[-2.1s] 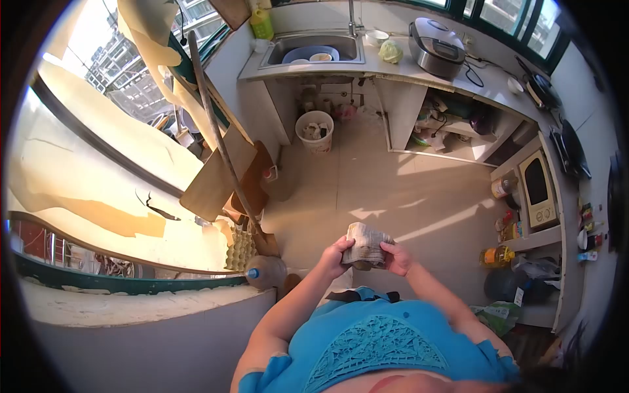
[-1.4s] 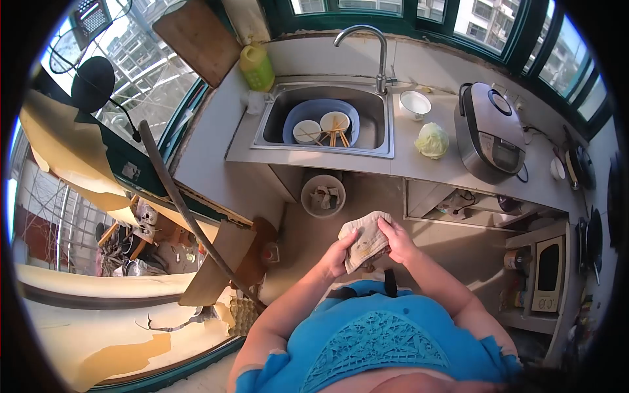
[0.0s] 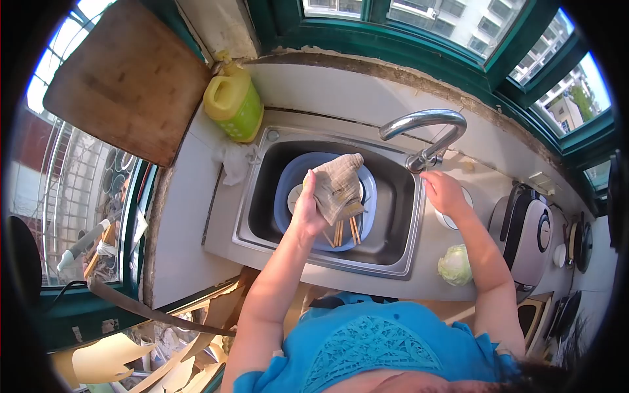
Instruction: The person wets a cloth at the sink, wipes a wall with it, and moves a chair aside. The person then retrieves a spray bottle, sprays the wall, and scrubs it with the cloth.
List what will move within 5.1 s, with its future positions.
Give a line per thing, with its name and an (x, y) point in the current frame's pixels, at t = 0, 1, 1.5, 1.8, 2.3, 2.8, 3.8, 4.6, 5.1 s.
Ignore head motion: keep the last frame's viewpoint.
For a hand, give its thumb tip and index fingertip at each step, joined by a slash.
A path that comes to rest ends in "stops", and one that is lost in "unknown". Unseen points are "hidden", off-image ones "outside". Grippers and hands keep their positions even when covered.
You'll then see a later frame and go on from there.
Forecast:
striped beige cloth: (337, 187) (324, 183) (305, 182) (324, 181) (323, 183) (316, 192) (327, 182) (316, 194) (320, 175)
left hand: (310, 171)/(339, 169) (314, 179)/(329, 173) (294, 177)/(313, 171) (311, 183)/(330, 178) (297, 179)/(315, 176) (302, 172)/(317, 173) (311, 156)/(320, 161) (302, 180)/(320, 175) (294, 176)/(306, 172)
right hand: (426, 185)/(424, 175) (321, 161)/(327, 166) (305, 177)/(310, 175) (325, 152)/(332, 158) (325, 149)/(324, 159) (305, 163)/(312, 168) (329, 168)/(329, 167) (316, 167)/(321, 172) (326, 163)/(325, 160)

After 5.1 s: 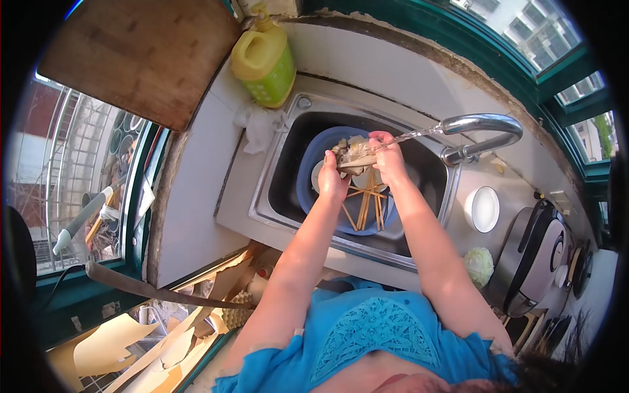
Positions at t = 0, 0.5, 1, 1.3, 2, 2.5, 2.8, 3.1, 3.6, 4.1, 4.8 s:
striped beige cloth: (355, 154) (347, 168) (364, 155) (354, 159) (376, 153) (342, 175) (328, 165) (332, 171) (352, 153) (361, 161) (369, 142)
left hand: (326, 151)/(339, 149) (336, 159)/(354, 154) (357, 146)/(370, 149) (345, 132)/(351, 126) (390, 140)/(384, 135) (336, 147)/(346, 142) (333, 160)/(343, 153) (330, 157)/(341, 151) (348, 136)/(353, 139) (355, 140)/(366, 147) (359, 131)/(380, 138)
right hand: (365, 143)/(363, 139) (345, 145)/(351, 153) (371, 157)/(367, 129) (370, 160)/(366, 152) (386, 145)/(380, 118) (329, 208)/(335, 200) (345, 148)/(349, 153) (328, 189)/(334, 188) (355, 166)/(356, 136) (374, 175)/(373, 162) (493, 137)/(487, 134)

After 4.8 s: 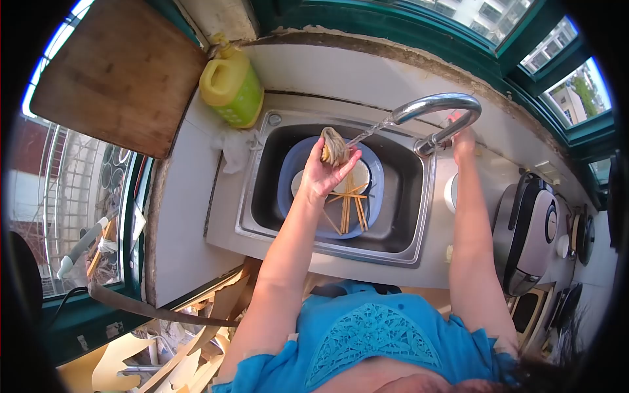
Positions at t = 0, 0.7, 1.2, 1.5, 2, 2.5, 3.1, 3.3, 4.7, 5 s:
striped beige cloth: (334, 146) (338, 189) (326, 190) (319, 192) (317, 183) (311, 187) (290, 184) (266, 221) (233, 225) (254, 213)
left hand: (323, 137)/(344, 141) (359, 194)/(355, 191) (334, 197)/(339, 201) (301, 180)/(310, 184) (299, 198)/(309, 190) (287, 187)/(305, 174) (256, 209)/(249, 192) (195, 201)/(221, 200) (230, 208)/(244, 197) (242, 190)/(254, 172)
right hand: (461, 120)/(456, 119) (324, 168)/(311, 157) (329, 172)/(322, 176) (336, 181)/(335, 176) (329, 170)/(316, 158) (313, 168)/(313, 157) (332, 180)/(330, 162) (316, 177)/(324, 176) (224, 30)/(226, 45) (239, 181)/(243, 170)

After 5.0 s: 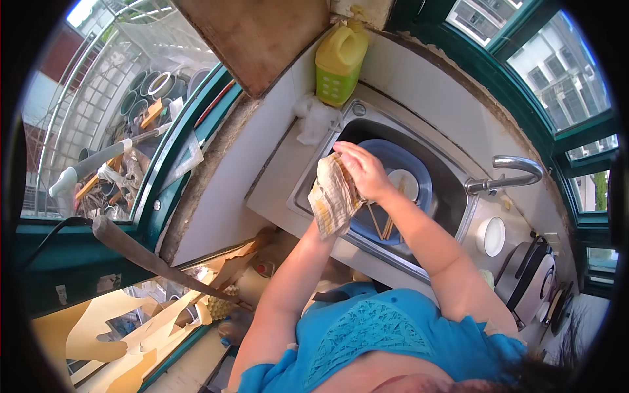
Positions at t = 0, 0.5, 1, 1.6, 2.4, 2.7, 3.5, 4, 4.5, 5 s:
striped beige cloth: (335, 194) (351, 214) (317, 206) (339, 216) (355, 282) (343, 347) outside outside outside outside
left hand: (332, 166)/(349, 153) (352, 186)/(372, 169) (302, 188)/(323, 176) (330, 189)/(352, 183) (342, 263)/(365, 254) (326, 348)/(346, 335) outside outside outside outside
right hand: (344, 156)/(342, 147) (349, 213)/(353, 180) (361, 224)/(357, 207) (366, 176)/(352, 173) (407, 245)/(385, 234) (364, 313)/(343, 312) outside outside outside outside

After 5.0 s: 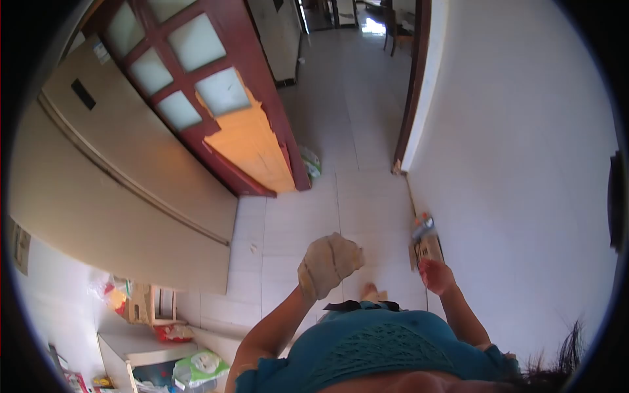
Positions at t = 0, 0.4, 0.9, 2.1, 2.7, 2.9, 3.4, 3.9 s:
striped beige cloth: (329, 263) (325, 139) (336, 72) (331, 24) (327, 7) (329, 7) (331, 10) (328, 3)
left hand: (348, 260)/(351, 254) (339, 135)/(343, 132) (348, 71)/(346, 71) (336, 24)/(337, 22) (330, 6)/(331, 6) (333, 6)/(333, 6) (334, 8)/(333, 9) (331, 2)/(331, 3)
right hand: (432, 259)/(423, 259) (371, 146)/(365, 150) (375, 95)/(370, 99) (366, 35)/(365, 35) (358, 30)/(358, 31) (364, 28)/(364, 30) (336, 9)/(333, 10) (339, 3)/(337, 3)

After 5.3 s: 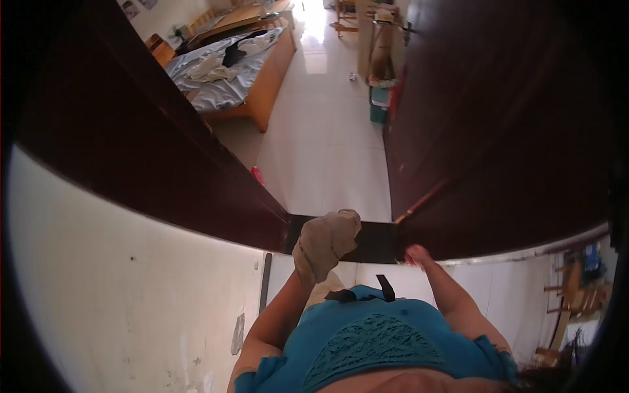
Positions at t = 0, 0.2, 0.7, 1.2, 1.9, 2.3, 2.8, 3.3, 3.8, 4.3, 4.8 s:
striped beige cloth: (326, 243) (306, 164) (303, 64) (292, 25) outside outside outside outside outside outside outside
left hand: (348, 236)/(346, 233) (325, 153)/(322, 152) (314, 61)/(314, 59) (300, 23)/(300, 23) outside outside outside outside outside outside outside
right hand: (404, 252)/(405, 254) (367, 171)/(365, 173) (385, 125)/(385, 126) (331, 45)/(331, 48) (333, 23)/(334, 25) (304, 3)/(304, 5) outside outside outside outside outside

